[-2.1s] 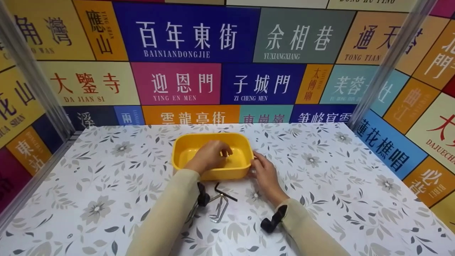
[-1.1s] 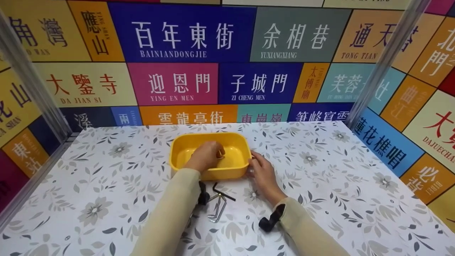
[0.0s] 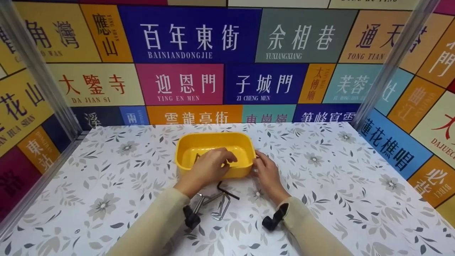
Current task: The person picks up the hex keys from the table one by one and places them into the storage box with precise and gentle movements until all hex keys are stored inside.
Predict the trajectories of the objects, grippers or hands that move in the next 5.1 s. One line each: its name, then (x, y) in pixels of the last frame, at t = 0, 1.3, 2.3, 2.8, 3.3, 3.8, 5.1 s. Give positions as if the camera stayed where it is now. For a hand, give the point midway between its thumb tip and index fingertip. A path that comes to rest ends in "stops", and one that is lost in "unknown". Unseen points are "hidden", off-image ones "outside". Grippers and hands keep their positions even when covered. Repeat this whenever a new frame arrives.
black hex key: (226, 192) (232, 195) (235, 192) (235, 191) (237, 191) (236, 172) (226, 157)
left hand: (236, 160) (239, 192) (239, 188) (239, 188) (243, 188) (244, 169) (233, 157)

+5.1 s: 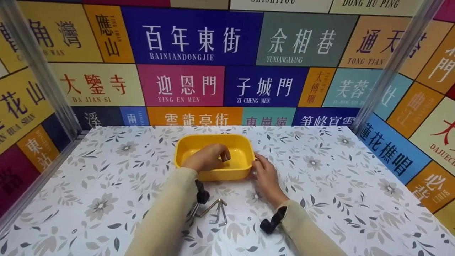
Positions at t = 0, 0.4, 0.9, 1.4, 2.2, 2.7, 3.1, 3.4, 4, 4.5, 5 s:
slim silver hex key: (195, 210) (195, 210) (195, 210) (195, 210) (195, 210) (195, 210) (195, 210) (197, 207) (205, 195) stops
left hand: (233, 159) (233, 160) (234, 158) (234, 156) (222, 156) (212, 178) (204, 190) (205, 197) (209, 191) stops

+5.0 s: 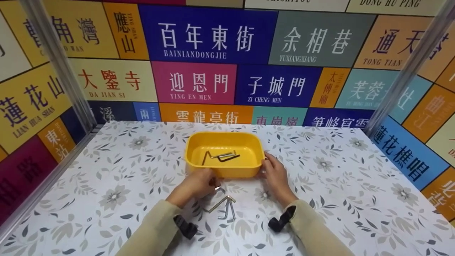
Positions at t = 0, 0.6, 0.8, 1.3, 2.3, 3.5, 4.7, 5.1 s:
slim silver hex key: (217, 188) (219, 181) (222, 174) (235, 158) (241, 160) hidden (235, 158) (235, 158)
thick silver hex key: (208, 197) (208, 197) (208, 197) (208, 197) (208, 197) (208, 197) (208, 197) (216, 186)
left hand: (218, 185) (223, 180) (225, 173) (240, 156) (245, 157) (245, 150) (219, 188) (217, 191)

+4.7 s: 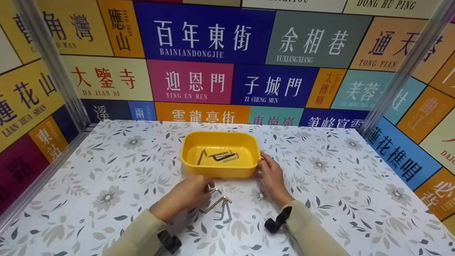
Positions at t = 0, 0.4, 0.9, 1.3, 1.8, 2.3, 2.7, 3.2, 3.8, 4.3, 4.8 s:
thick silver hex key: (213, 191) (212, 191) (214, 191) (215, 190) (217, 169) (214, 153) (211, 154) (211, 158) (211, 154) stops
left hand: (215, 189) (213, 191) (214, 191) (218, 188) (219, 169) (217, 151) (214, 152) (212, 158) (213, 154) (213, 150) (217, 156)

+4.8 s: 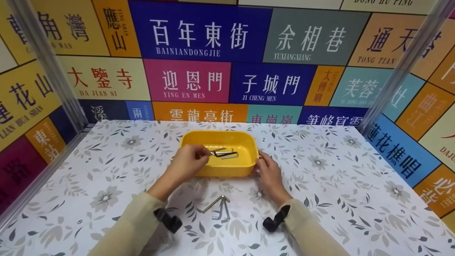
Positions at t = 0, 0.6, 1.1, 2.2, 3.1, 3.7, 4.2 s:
brass-colored hex key: (213, 204) (213, 204) (217, 199) (215, 173) (210, 150) (211, 154) (212, 148)
left hand: (215, 155) (221, 190) (219, 198) (219, 176) (214, 149) (213, 155) (211, 153)

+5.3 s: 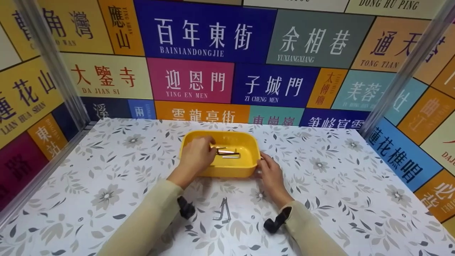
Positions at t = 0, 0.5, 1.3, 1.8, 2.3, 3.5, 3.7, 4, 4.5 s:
short silver hex key: (222, 209) (222, 209) (222, 205) (222, 204) (223, 200) (220, 151) (220, 151) (218, 153) (220, 156)
left hand: (219, 143) (225, 172) (223, 206) (220, 205) (222, 201) (227, 150) (226, 152) (224, 154) (225, 156)

